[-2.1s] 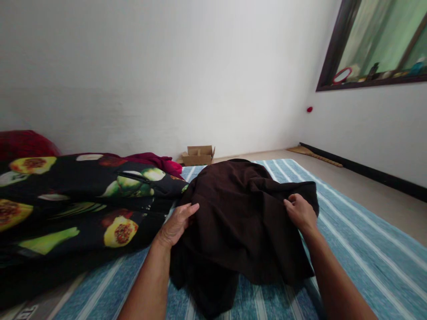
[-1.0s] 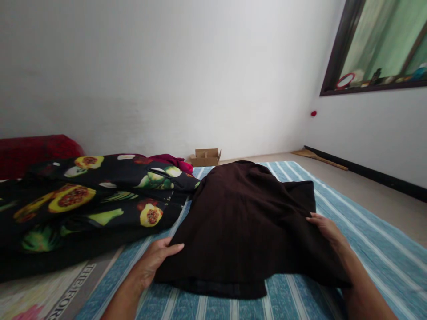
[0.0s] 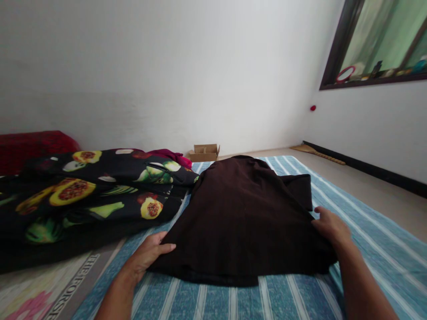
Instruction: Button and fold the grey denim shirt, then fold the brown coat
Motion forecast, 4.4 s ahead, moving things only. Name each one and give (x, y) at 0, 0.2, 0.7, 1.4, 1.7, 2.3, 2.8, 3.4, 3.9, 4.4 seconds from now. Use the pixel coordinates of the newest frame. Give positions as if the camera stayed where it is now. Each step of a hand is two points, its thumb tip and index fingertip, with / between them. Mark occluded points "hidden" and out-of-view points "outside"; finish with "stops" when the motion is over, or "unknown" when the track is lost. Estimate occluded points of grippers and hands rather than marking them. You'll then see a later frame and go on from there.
dark brown coat: (242, 222) (240, 223) (242, 220) (244, 208) (245, 207) (246, 204) (247, 204) (247, 216) stops
right hand: (312, 222)/(308, 213) (283, 236)/(274, 222) (273, 256)/(263, 256) (272, 221)/(267, 212) (275, 217)/(272, 220) (265, 233)/(263, 233) (264, 243)/(258, 246) (261, 293)/(250, 305) (266, 259)/(259, 257) (271, 233)/(268, 230)

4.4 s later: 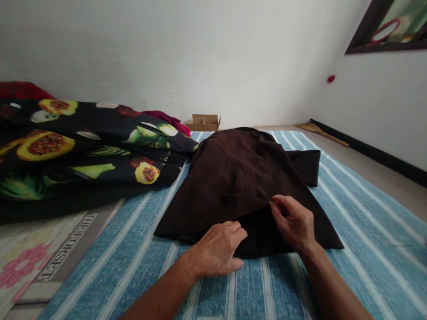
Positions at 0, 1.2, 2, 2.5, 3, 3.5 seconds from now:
dark brown coat: (246, 187) (244, 190) (245, 192) (241, 191) (239, 193) (241, 195)
left hand: (239, 259)/(241, 248) (234, 248)/(235, 253) (208, 244)/(211, 250) (215, 239)/(218, 247) (248, 238)/(256, 217) (246, 267)/(255, 230)
right hand: (274, 203)/(270, 200) (275, 242)/(275, 244) (275, 251)/(276, 255) (273, 254)/(270, 260) (304, 200)/(305, 201) (318, 200)/(318, 208)

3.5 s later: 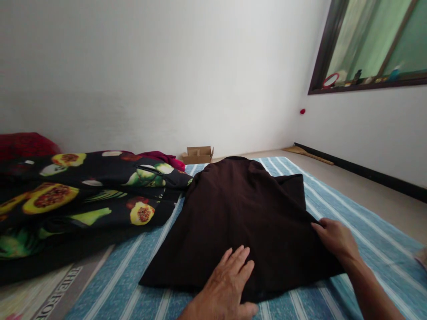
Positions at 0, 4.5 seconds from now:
dark brown coat: (239, 227) (236, 198)
right hand: (313, 224)/(316, 233) (288, 170)/(288, 172)

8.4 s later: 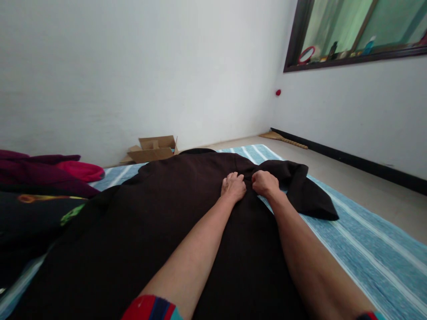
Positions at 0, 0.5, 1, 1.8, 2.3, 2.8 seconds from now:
dark brown coat: (198, 220) (198, 221) (196, 225) (188, 253) (183, 291) outside
left hand: (243, 183)/(244, 180) (243, 183)/(242, 180) (240, 204)/(235, 194) (207, 309)/(204, 260) outside outside
right hand: (255, 181)/(252, 180) (262, 187)/(258, 185) (250, 186)/(245, 185) (248, 193)/(248, 198) (252, 216)/(255, 210) (299, 262)/(303, 253)

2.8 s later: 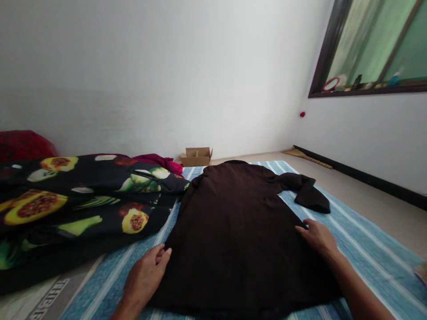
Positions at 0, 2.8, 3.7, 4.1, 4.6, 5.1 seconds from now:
dark brown coat: (239, 229) (240, 234) (242, 237) (244, 239) stops
left hand: (168, 248)/(167, 247) (155, 278)/(151, 270) (156, 281)/(152, 275) (154, 280)/(143, 287) (158, 286)/(155, 262) (156, 283)/(155, 273)
right hand: (298, 225)/(303, 225) (333, 251)/(329, 256) (333, 251)/(331, 259) (336, 252)/(334, 258) stops

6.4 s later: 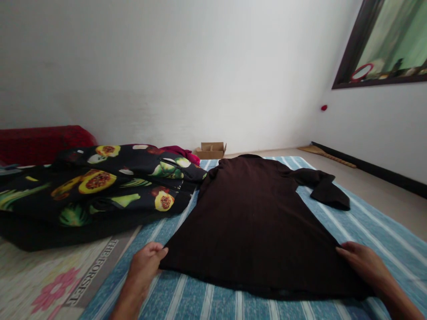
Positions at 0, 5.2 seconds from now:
right hand: (338, 247)/(338, 254) (261, 292)/(262, 296)

